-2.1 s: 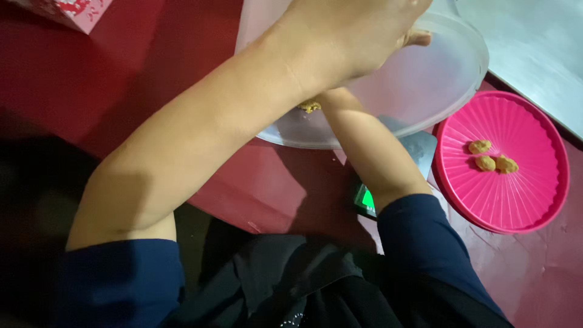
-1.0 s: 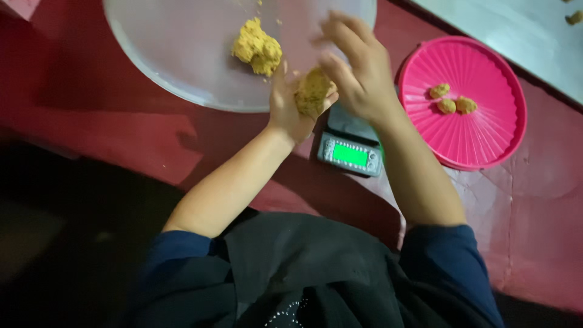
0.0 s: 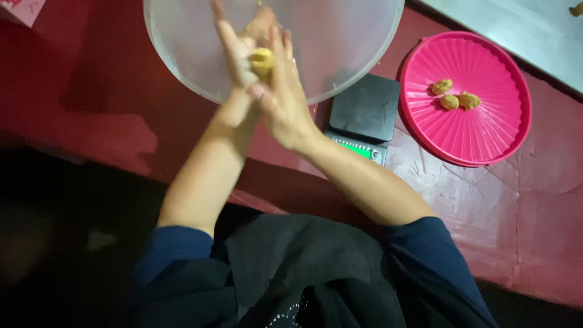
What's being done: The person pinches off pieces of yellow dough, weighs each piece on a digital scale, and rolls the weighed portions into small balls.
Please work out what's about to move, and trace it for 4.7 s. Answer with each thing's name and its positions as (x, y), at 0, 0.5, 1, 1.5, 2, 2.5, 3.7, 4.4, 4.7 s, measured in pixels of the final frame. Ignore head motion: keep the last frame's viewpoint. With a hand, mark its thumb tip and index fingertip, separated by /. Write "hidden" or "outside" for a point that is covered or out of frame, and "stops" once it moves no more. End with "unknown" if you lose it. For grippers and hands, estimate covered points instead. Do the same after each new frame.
yellow dough log: (261, 62) (314, 67) (328, 107) (319, 109) (323, 106) (357, 99) (347, 72) (361, 64) (364, 69)
small yellow dough portion: hidden hidden hidden (379, 91) (371, 94) hidden (365, 95) (409, 90) (427, 83)
left hand: (261, 34)/(227, 5) (296, 37)/(310, 26) (342, 112)/(340, 105) (344, 104)/(340, 99) (347, 101)/(344, 94) (389, 96)/(388, 86) (373, 54)/(377, 53) (373, 54)/(373, 41) (378, 63)/(373, 54)
right hand: (261, 62)/(279, 26) (316, 37)/(324, 7) (344, 114)/(341, 99) (373, 105)/(371, 85) (377, 103)/(375, 82) (385, 95)/(392, 91) (375, 100)/(369, 96) (409, 84)/(409, 77) (450, 62)/(444, 81)

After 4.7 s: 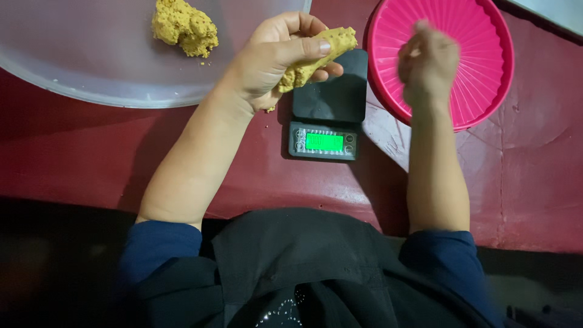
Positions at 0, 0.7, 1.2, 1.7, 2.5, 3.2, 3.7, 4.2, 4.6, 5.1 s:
yellow dough log: (316, 56) (333, 82) (304, 57) (321, 76) (314, 70) (296, 37) (316, 56) (336, 76) (333, 83) (309, 55)
small yellow dough portion: (395, 59) (452, 30) stops
small yellow dough portion: hidden hidden (336, 74) (334, 78) (331, 87) (349, 66) (388, 54) (436, 39) stops
left hand: (330, 49)/(325, 35) (342, 83)/(338, 65) (321, 60)/(318, 42) (337, 79)/(333, 59) (337, 73)/(329, 54) (313, 47)/(313, 15) (328, 55)/(321, 33) (338, 82)/(335, 57) (338, 89)/(340, 70) (321, 64)/(322, 45)
right hand: (419, 25)/(415, 50) (338, 83)/(338, 66) (341, 81)/(338, 62) (340, 78)/(337, 58) (356, 71)/(355, 64) (344, 78)/(340, 56) (446, 13)/(441, 41) (364, 80)/(353, 46) (336, 89)/(344, 77) (336, 87)/(335, 72)

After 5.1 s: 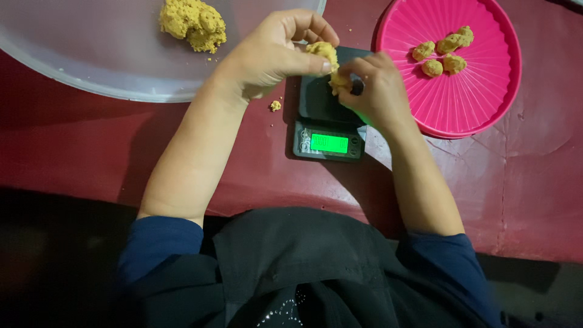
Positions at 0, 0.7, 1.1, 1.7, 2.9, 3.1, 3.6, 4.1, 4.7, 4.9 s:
yellow dough log: (321, 56) (339, 75) (338, 77) (339, 76) (337, 77) (327, 57) (323, 49) (332, 54) (356, 72) (352, 83)
small yellow dough portion: (340, 84) hidden hidden hidden hidden (342, 85) (343, 85) (383, 79) (446, 69) (472, 66)
left hand: (332, 66)/(334, 47) (351, 85)/(350, 66) (352, 88)/(350, 70) (352, 89)/(355, 64) (353, 82)/(354, 70) (345, 65)/(344, 52) (339, 58)/(338, 40) (339, 74)/(350, 41) (352, 87)/(350, 59) (353, 86)/(345, 67)
right hand: (344, 89)/(344, 74) (355, 79)/(357, 78) (352, 81)/(358, 80) (358, 74)/(360, 73) (366, 72)/(369, 69) (368, 69)/(355, 66) (345, 93)/(342, 63) (426, 46)/(428, 35) (450, 38)/(451, 18) (344, 88)/(343, 62)

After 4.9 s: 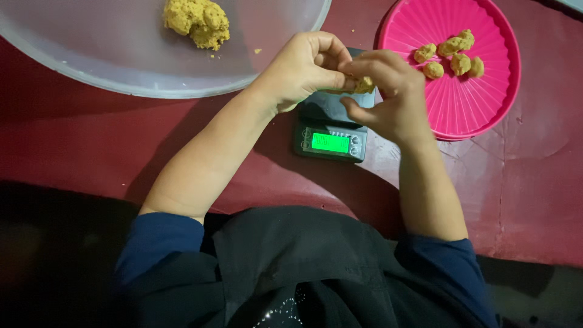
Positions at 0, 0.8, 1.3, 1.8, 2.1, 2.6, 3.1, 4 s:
yellow dough log: (355, 83) (337, 61) (349, 82) (340, 68) (335, 60) (335, 60) (335, 62) (331, 55)
left hand: (355, 86)/(348, 67) (343, 75)/(340, 53) (350, 84)/(349, 70) (347, 77)/(341, 64) (344, 69)/(338, 57) (342, 71)/(337, 58) (341, 72)/(337, 57) (337, 68)/(335, 48)
right hand: (347, 88)/(347, 62) (346, 84)/(347, 70) (353, 84)/(349, 76) (366, 76)/(364, 70) (360, 86)/(354, 82) (380, 82)/(368, 72) (368, 99)/(354, 71) (300, 116)/(286, 99)

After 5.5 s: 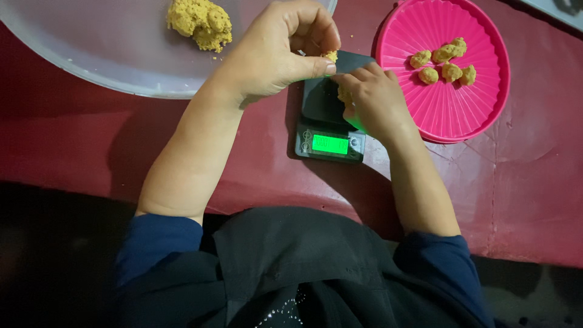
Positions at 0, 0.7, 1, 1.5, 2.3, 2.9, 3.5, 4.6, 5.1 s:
small yellow dough portion: (344, 93) (403, 84) (428, 80) (470, 74) stops
yellow dough log: hidden hidden hidden hidden outside (227, 28) hidden (304, 106) (329, 113)
left hand: (337, 68)/(335, 51) (335, 65)/(331, 46) (250, 9)/outside (198, 5)/(189, 4) (196, 10)/(195, 1) (206, 19)/(219, 10) (211, 42)/(264, 10) (305, 121)/(309, 90) (331, 121)/(331, 100)
right hand: (350, 114)/(336, 76) (445, 53)/(450, 62) (497, 45)/(489, 45) (285, 75)/(281, 35) (223, 2)/outside (231, 42)/outside (250, 54)/(241, 31) (332, 74)/(323, 33) (338, 121)/(339, 109)

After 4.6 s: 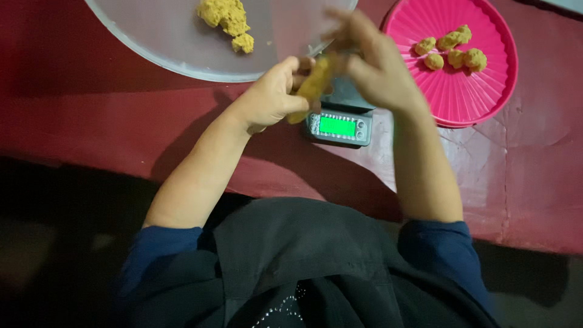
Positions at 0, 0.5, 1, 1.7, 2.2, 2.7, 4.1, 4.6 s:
yellow dough log: (311, 88) (335, 93) (313, 79) (321, 88) (316, 84) (313, 85) (325, 92) (335, 87)
small yellow dough portion: hidden hidden (348, 74) (346, 66) (347, 72) (478, 74) stops
left hand: (312, 102)/(316, 73) (336, 102)/(336, 82) (326, 76)/(325, 64) (337, 89)/(338, 74) (332, 83)/(330, 68) (328, 83)/(326, 70) (334, 101)/(339, 78) (340, 91)/(333, 77)
right hand: (335, 50)/(327, 12) (343, 101)/(343, 88) (349, 82)/(351, 65) (343, 83)/(340, 80) (359, 69)/(354, 63) (373, 57)/(372, 60) (536, 25)/(510, 50) (373, 82)/(369, 53)

